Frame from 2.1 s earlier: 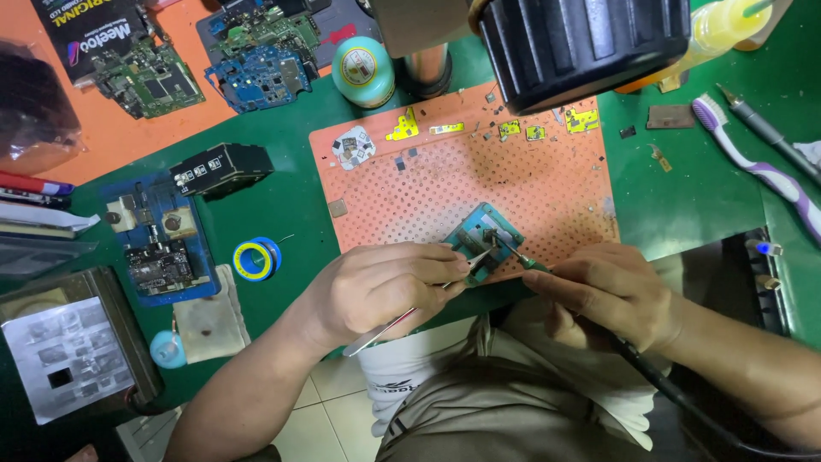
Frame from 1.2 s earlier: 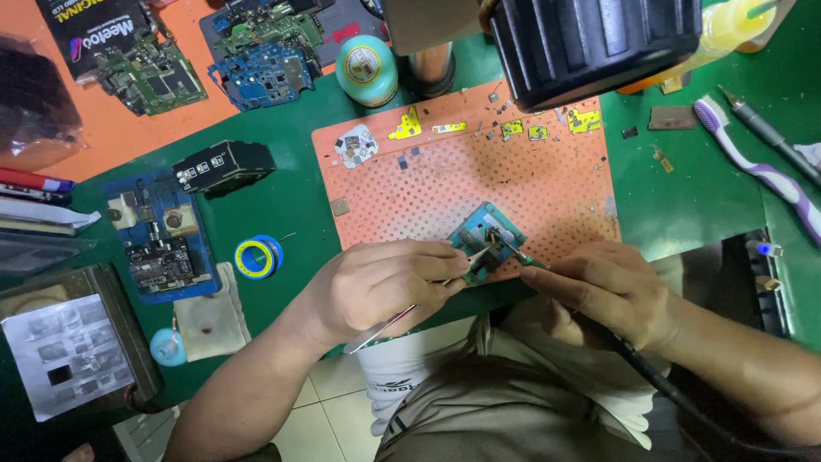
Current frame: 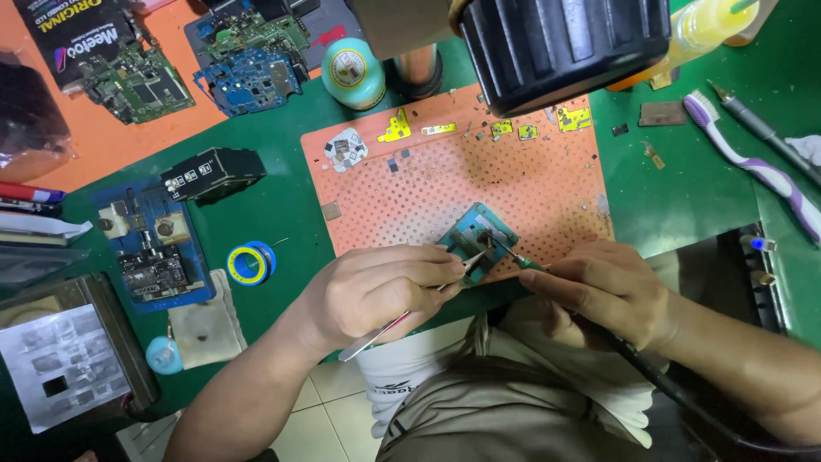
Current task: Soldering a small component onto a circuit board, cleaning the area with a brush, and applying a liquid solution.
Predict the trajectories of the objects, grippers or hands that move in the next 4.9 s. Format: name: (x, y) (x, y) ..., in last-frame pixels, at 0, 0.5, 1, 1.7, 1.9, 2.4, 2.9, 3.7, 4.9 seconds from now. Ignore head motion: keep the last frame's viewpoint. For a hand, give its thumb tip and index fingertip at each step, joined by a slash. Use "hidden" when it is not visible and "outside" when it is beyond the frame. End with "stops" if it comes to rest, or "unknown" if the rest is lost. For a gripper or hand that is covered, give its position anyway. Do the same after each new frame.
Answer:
metal tweezers: (409, 311) (409, 311) (405, 310) (401, 314) (401, 316) (402, 317) (403, 317) (395, 325) (405, 321)
left hand: (459, 292)/(445, 301) (458, 289)/(443, 302) (454, 292)/(440, 301) (453, 291)/(434, 304) (451, 295)/(432, 307) (447, 297)/(432, 306) (443, 305)/(429, 308) (401, 293)/(446, 291) (450, 307)/(434, 306)

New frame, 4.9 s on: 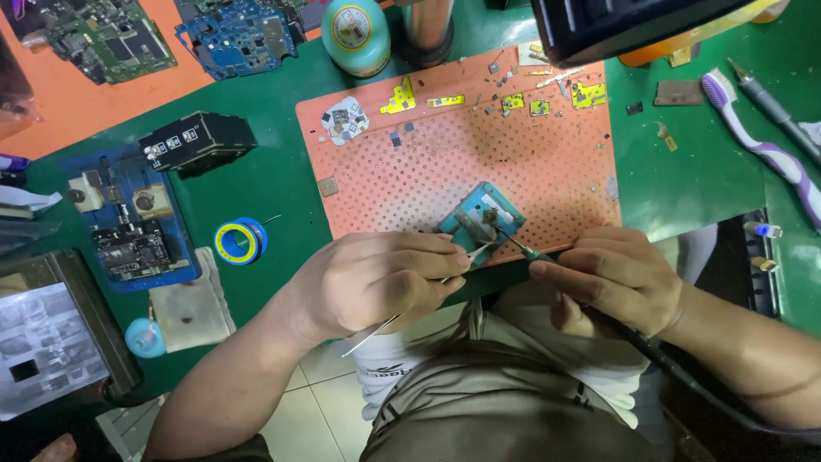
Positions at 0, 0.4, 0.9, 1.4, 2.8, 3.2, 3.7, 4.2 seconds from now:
left hand: (458, 290)/(443, 288) (458, 285)/(443, 286) (458, 288)/(445, 290) (456, 292)/(447, 290) (461, 281)/(441, 289) (458, 285)/(435, 292) (456, 282)/(430, 293) (452, 274)/(441, 289)

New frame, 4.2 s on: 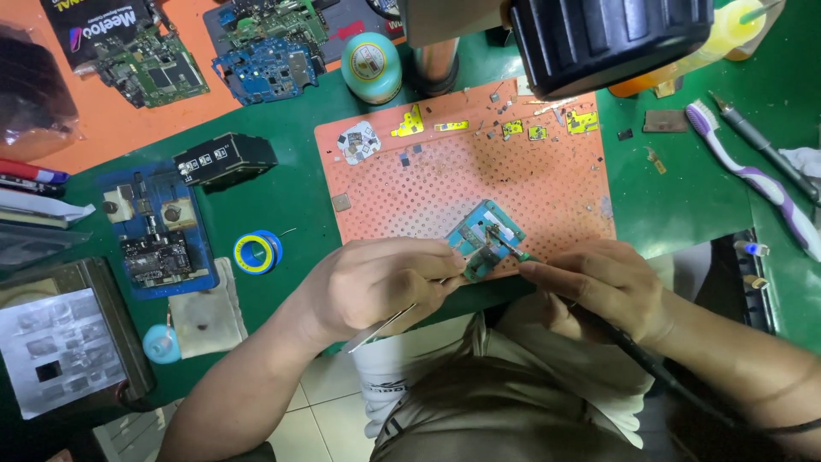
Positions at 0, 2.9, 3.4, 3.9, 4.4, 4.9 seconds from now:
metal tweezers: (416, 303) (330, 281) (321, 253) stops
purple and white toothbrush: (748, 173) (748, 173) outside (807, 183) (693, 254) (529, 277)
teal circuit board holder: (486, 237) (486, 237) (486, 237) (474, 244) (469, 259) (470, 260)
left hand: (453, 281)/(443, 295) (337, 294)/(346, 293) (293, 296)/(341, 262) (484, 307)/(440, 260) (468, 304)/(398, 281) (474, 302)/(396, 281)
right hand: (543, 285)/(519, 275) outside outside outside (726, 317)/(716, 261) (570, 328)/(544, 289)

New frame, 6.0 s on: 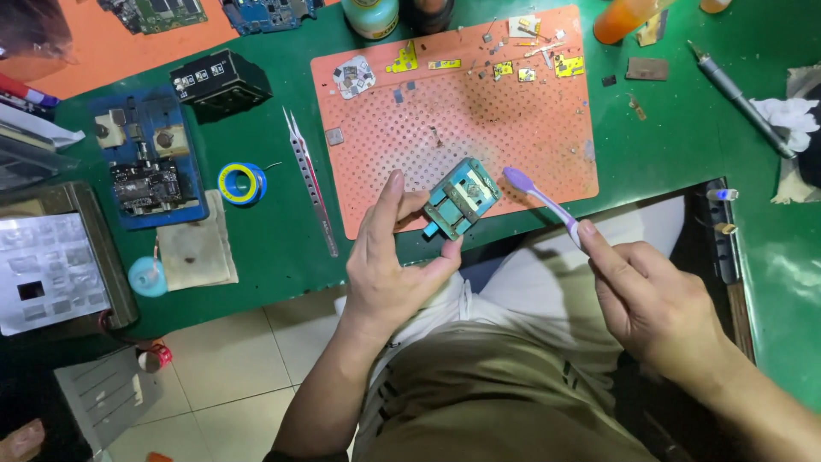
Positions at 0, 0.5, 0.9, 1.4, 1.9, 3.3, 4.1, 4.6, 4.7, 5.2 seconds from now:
purple and white toothbrush: (568, 222) (515, 224) (786, 150) (728, 108) (704, 99) stops
teal circuit board holder: (462, 199) (459, 195) (464, 195) (465, 191) (466, 192) (470, 189) (453, 195) (451, 200) (442, 208) (465, 188)
crumpled white wipe: (786, 123) (786, 123) (786, 123) (786, 123) hidden (786, 100) (463, 178) (454, 146) (449, 175) (529, 135)
left hand: (451, 233)/(395, 183) (458, 229)/(389, 180) (458, 230)/(400, 182) (458, 231)/(397, 178) (460, 232)/(405, 181) (462, 228)/(407, 176) (450, 228)/(398, 164) stops
right hand: (603, 267)/(585, 232) (568, 282)/(536, 231) (784, 213)/(807, 163) (749, 148)/(753, 107) (768, 9)/(777, 24) (798, 124)/(763, 106) (475, 185)/(477, 182) (469, 158)/(468, 157) (467, 187)/(462, 184) (524, 158)/(528, 141)

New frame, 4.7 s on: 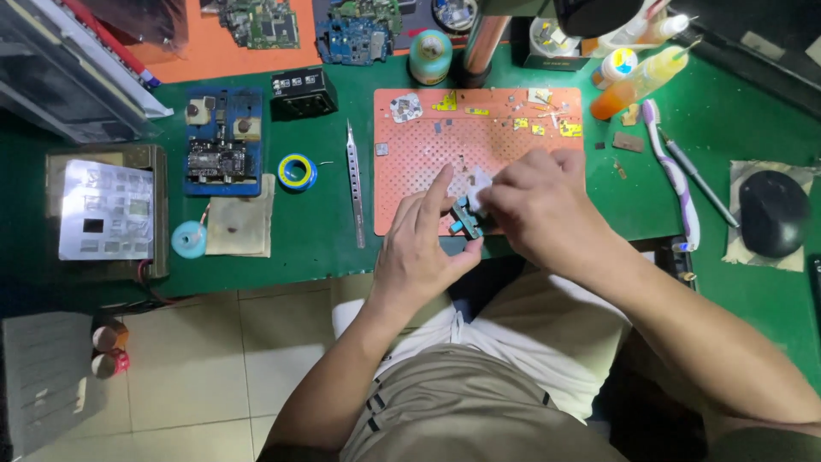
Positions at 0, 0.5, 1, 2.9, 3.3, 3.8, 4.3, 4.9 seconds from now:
teal circuit board holder: (466, 217) (487, 203) (484, 204) (491, 205) stops
crumpled white wipe: (478, 187) (547, 162) (522, 201) (733, 157) (729, 155) (723, 153) (716, 151) (716, 151)
squeeze bottle of amber liquid: (638, 83) (638, 83) (638, 83) (638, 83) (638, 81) (698, 168) (614, 187) (599, 210)
left hand: (473, 235)/(448, 166) (474, 233)/(448, 167) (475, 232)/(452, 167) (488, 226)/(463, 174) (508, 240)/(466, 183) (475, 228)/(461, 193) (472, 102)/(476, 93) (470, 98)/(480, 101)
right hand: (491, 200)/(487, 197) (541, 180)/(545, 168) (531, 206)/(525, 205) (729, 150)/(741, 139) (622, 89)/(620, 74) (739, 162)/(685, 153) (589, 202)/(570, 173) (573, 207)/(570, 191)

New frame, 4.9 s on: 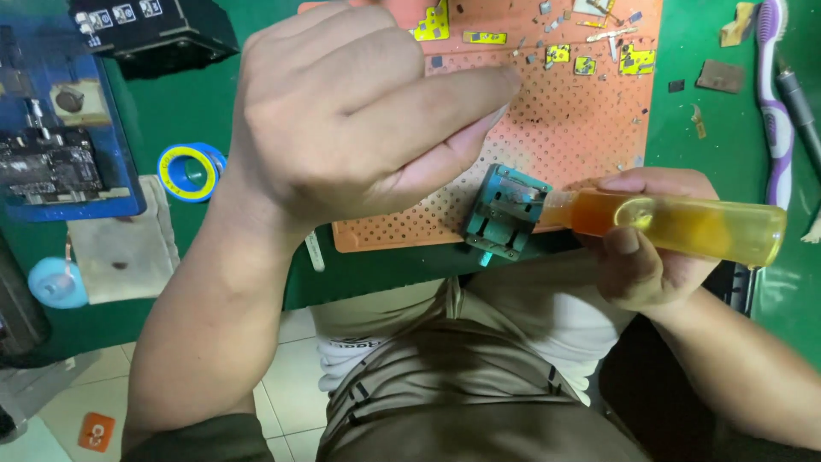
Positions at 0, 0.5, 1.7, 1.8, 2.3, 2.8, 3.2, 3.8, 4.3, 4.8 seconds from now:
squeeze bottle of amber liquid: (667, 222) (665, 223) (666, 219) (666, 218) (665, 226) (668, 223) (675, 233) (621, 226) (615, 240) (615, 250)
left hand: (487, 86)/(504, 82) (470, 91)/(487, 78) (462, 77)/(485, 66) (465, 71)/(481, 66) (463, 70)/(485, 66) (464, 67)/(481, 66) (463, 63)/(474, 65) (452, 61)/(461, 54) (456, 56)/(465, 54) (460, 59)/(469, 57)
right hand: (631, 224)/(621, 183) (634, 227)/(619, 191) (631, 220)/(634, 187) (629, 221)/(638, 187) (627, 233)/(624, 195) (630, 224)/(629, 195) (629, 243)/(642, 191) (650, 278)/(613, 228) (627, 272)/(601, 213) (611, 276)/(616, 225)

